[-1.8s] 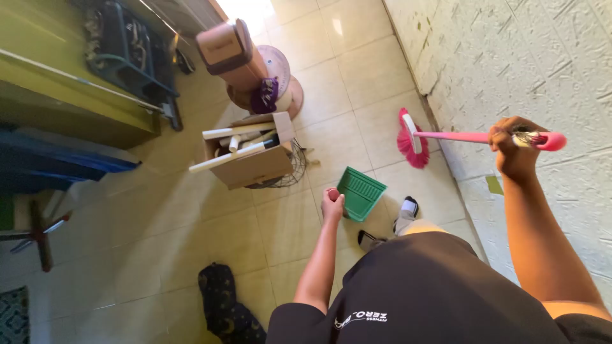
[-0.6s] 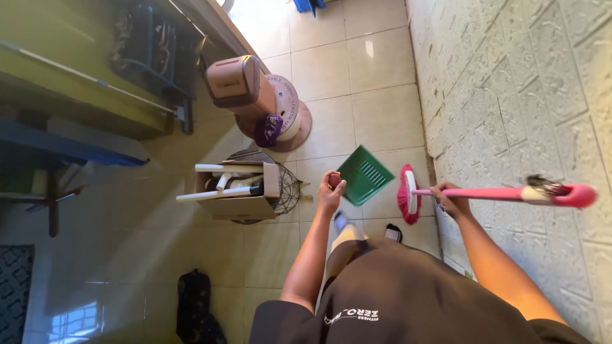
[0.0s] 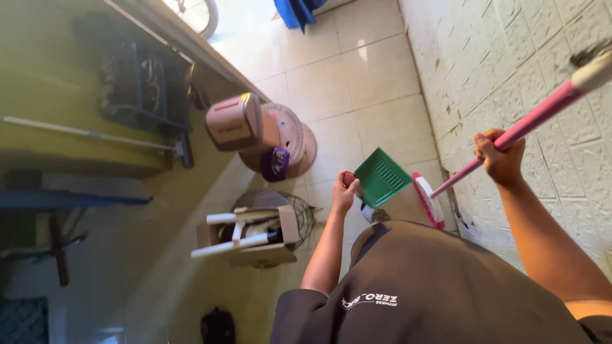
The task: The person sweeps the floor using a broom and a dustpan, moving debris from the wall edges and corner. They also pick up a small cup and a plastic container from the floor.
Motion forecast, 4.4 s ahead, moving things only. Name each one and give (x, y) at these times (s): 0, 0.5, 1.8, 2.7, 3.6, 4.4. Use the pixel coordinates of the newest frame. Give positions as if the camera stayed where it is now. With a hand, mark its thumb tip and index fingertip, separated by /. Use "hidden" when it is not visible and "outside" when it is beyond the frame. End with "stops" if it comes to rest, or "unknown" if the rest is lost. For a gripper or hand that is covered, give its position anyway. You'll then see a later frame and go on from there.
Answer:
pink broom: (473, 165) (459, 87) (414, 52) (398, 97) (347, 105) (340, 155)
green long-handled dustpan: (379, 179) (354, 143) (361, 141) (360, 145) (332, 202) (343, 245)
left hand: (358, 179)/(352, 173) (346, 152)/(339, 146) (352, 144)/(350, 140) (338, 169)/(334, 160) (334, 222)/(323, 222) (329, 262)/(322, 266)
right hand: (477, 136)/(482, 148) (496, 43)/(502, 59) (414, 56)/(429, 59) (495, 84)/(523, 75) (330, 92)/(342, 89) (327, 168)/(340, 164)

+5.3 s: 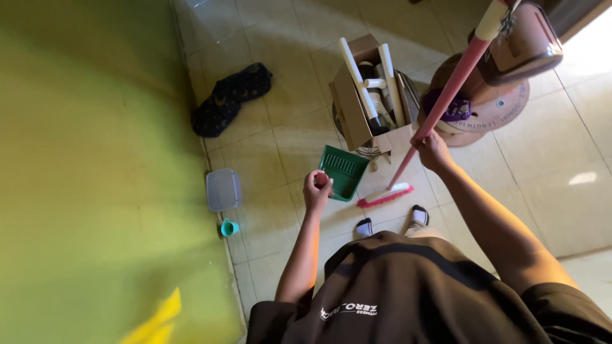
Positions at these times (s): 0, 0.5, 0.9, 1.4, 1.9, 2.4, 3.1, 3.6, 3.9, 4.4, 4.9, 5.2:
pink broom: (423, 132) (405, 110) (406, 107) (387, 115) (375, 115) (381, 104) (384, 100) (393, 88) stops
green long-handled dustpan: (340, 174) (348, 179) (352, 184) (336, 179) (316, 191) (324, 189) (351, 190) (364, 195) (388, 202) (446, 193) (482, 164) (495, 166)
left hand: (331, 181)/(322, 174) (330, 192)/(321, 188) (327, 202)/(318, 198) (310, 209)/(302, 204) (309, 213)/(301, 209) (319, 211)/(313, 204) (347, 205)/(338, 199) (385, 198)/(373, 192) (415, 197)/(406, 185) (373, 186)/(372, 184) (388, 179)/(388, 178) (384, 179)/(384, 177)
right hand: (413, 142)/(417, 138) (395, 126)/(398, 123) (397, 121)/(399, 120) (379, 133)/(383, 129) (369, 132)/(371, 129) (374, 117)/(376, 112) (382, 124)/(389, 106) (381, 216)/(378, 192) (393, 205)/(397, 190) (485, 198)/(489, 188) (585, 218)/outside outside

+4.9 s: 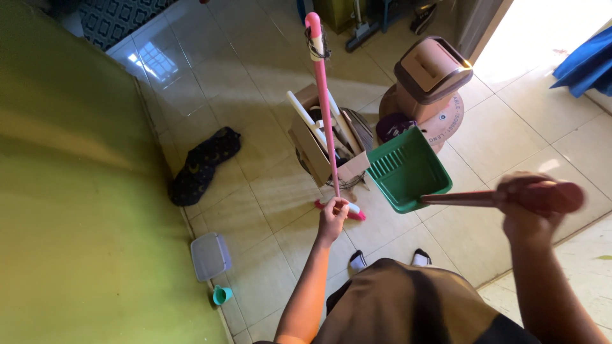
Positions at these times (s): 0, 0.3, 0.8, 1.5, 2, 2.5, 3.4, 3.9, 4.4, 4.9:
green long-handled dustpan: (409, 172) (422, 171) (439, 102) outside outside outside outside outside outside outside
left hand: (347, 205)/(347, 204) (344, 207)/(344, 205) (356, 201)/(357, 199) (394, 175)/(394, 173) (402, 129)/(402, 128) (415, 80)/(415, 80) (415, 77)/(414, 77) (417, 80)/(416, 80) stops
right hand: (504, 199)/(521, 188) (560, 214)/(572, 211) (595, 231)/outside outside outside outside outside outside outside outside

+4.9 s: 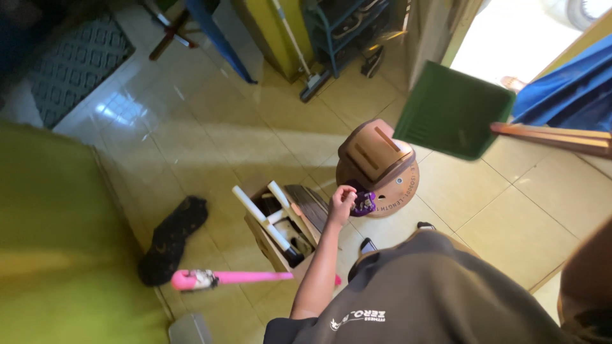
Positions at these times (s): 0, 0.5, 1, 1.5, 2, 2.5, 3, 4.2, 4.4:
pink broom: (256, 277) (256, 277) (256, 277) (256, 277) (256, 277) (256, 277) (256, 277) (258, 284) (265, 287)
green long-handled dustpan: (455, 113) (471, 209) (483, 285) (469, 334) outside outside outside (352, 282) (353, 282)
left hand: (354, 193)/(355, 191) (382, 195)/(384, 193) (401, 239)/(401, 237) (392, 314)/(392, 310) outside outside outside (257, 285)/(268, 274) (272, 289)/(275, 285)

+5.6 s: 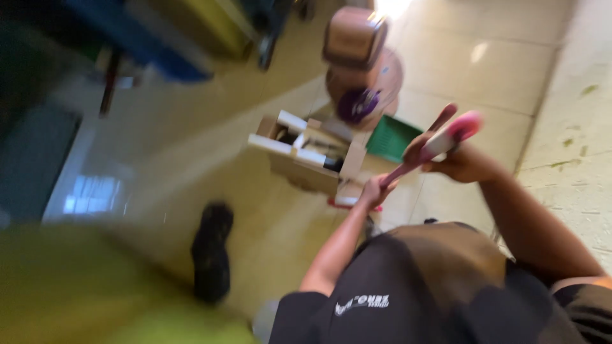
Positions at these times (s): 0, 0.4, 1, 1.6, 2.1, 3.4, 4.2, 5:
pink broom: (394, 176) (430, 208) (415, 290) outside outside outside (418, 341) outside
left hand: (396, 184)/(393, 183) (437, 199)/(432, 202) (419, 272)/(416, 273) outside outside (409, 337)/(400, 343) (409, 311)/(405, 316) (417, 327)/(412, 331)
right hand: (422, 169)/(416, 158) (542, 179)/(535, 172) (448, 246)/(451, 248) outside outside (416, 333)/(418, 332) (436, 314)/(438, 314) (424, 316)/(430, 317)

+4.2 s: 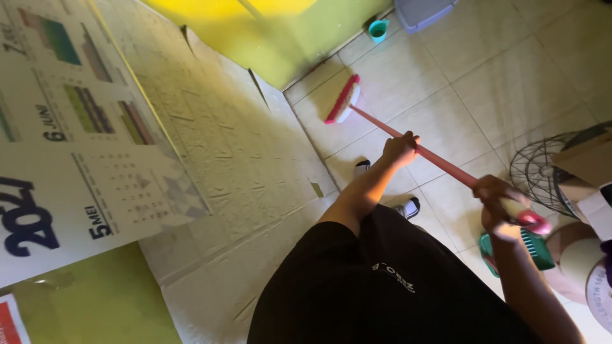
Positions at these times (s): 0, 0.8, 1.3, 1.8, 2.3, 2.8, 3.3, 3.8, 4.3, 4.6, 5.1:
pink broom: (413, 146) (384, 141) (436, 168) (387, 147) (469, 183) (529, 216) (471, 152) (505, 221) (519, 180) (502, 152) (484, 158)
left hand: (417, 151)/(414, 144) (388, 145)/(385, 137) (448, 181)/(442, 171) (390, 156)/(388, 142) (469, 194)/(476, 180) (525, 231)/(526, 221) (470, 164)/(471, 156) (480, 230)/(487, 225) (522, 198)/(515, 196) (512, 169)/(505, 168) (496, 170)/(495, 166)
right hand: (481, 195)/(479, 196) (437, 169)/(434, 173) (537, 232)/(538, 238) (429, 195)/(430, 194) (551, 246)/(542, 244) outside (503, 210)/(499, 208) (545, 284)/(536, 282) (538, 312)/(584, 343) (502, 317)/(518, 340) (572, 340)/outside

